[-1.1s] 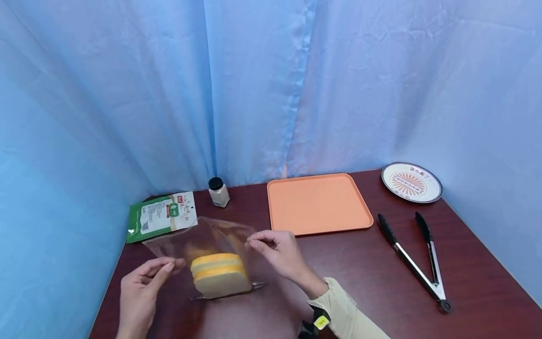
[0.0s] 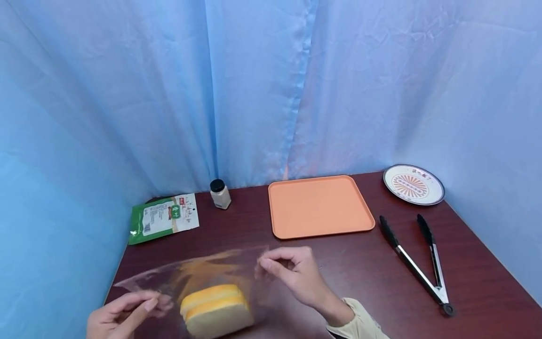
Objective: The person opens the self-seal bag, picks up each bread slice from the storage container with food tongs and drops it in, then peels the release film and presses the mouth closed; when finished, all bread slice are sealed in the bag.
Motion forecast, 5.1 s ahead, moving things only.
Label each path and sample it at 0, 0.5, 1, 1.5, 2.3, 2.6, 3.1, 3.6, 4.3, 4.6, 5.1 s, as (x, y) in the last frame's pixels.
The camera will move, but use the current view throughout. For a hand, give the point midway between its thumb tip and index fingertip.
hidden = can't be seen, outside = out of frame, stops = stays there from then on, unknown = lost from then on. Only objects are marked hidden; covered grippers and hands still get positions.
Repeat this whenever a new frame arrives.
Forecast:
clear self-seal bag with bread slices: (210, 296) (230, 294) (235, 287) stops
left hand: (164, 290) (201, 275) (212, 263) (216, 243) (211, 238) (210, 236) (211, 236) (209, 236) (209, 239) (210, 239) (213, 237)
right hand: (264, 263) (268, 255) (270, 247) (266, 235) (269, 231) (269, 229) (269, 228) (271, 230) (272, 228) (269, 227) (266, 230)

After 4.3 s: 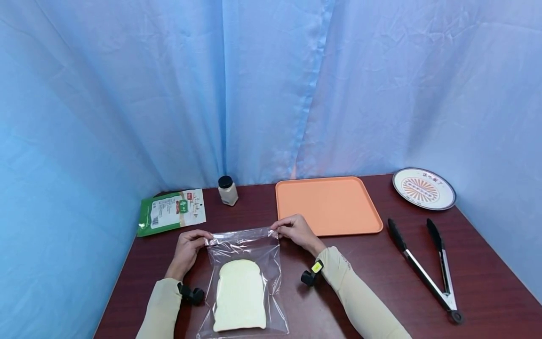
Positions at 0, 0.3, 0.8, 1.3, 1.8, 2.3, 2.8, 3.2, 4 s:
right hand: (279, 227) (275, 225) (273, 228) (276, 228) (275, 219) (228, 231) (233, 231) (250, 227) (271, 221)

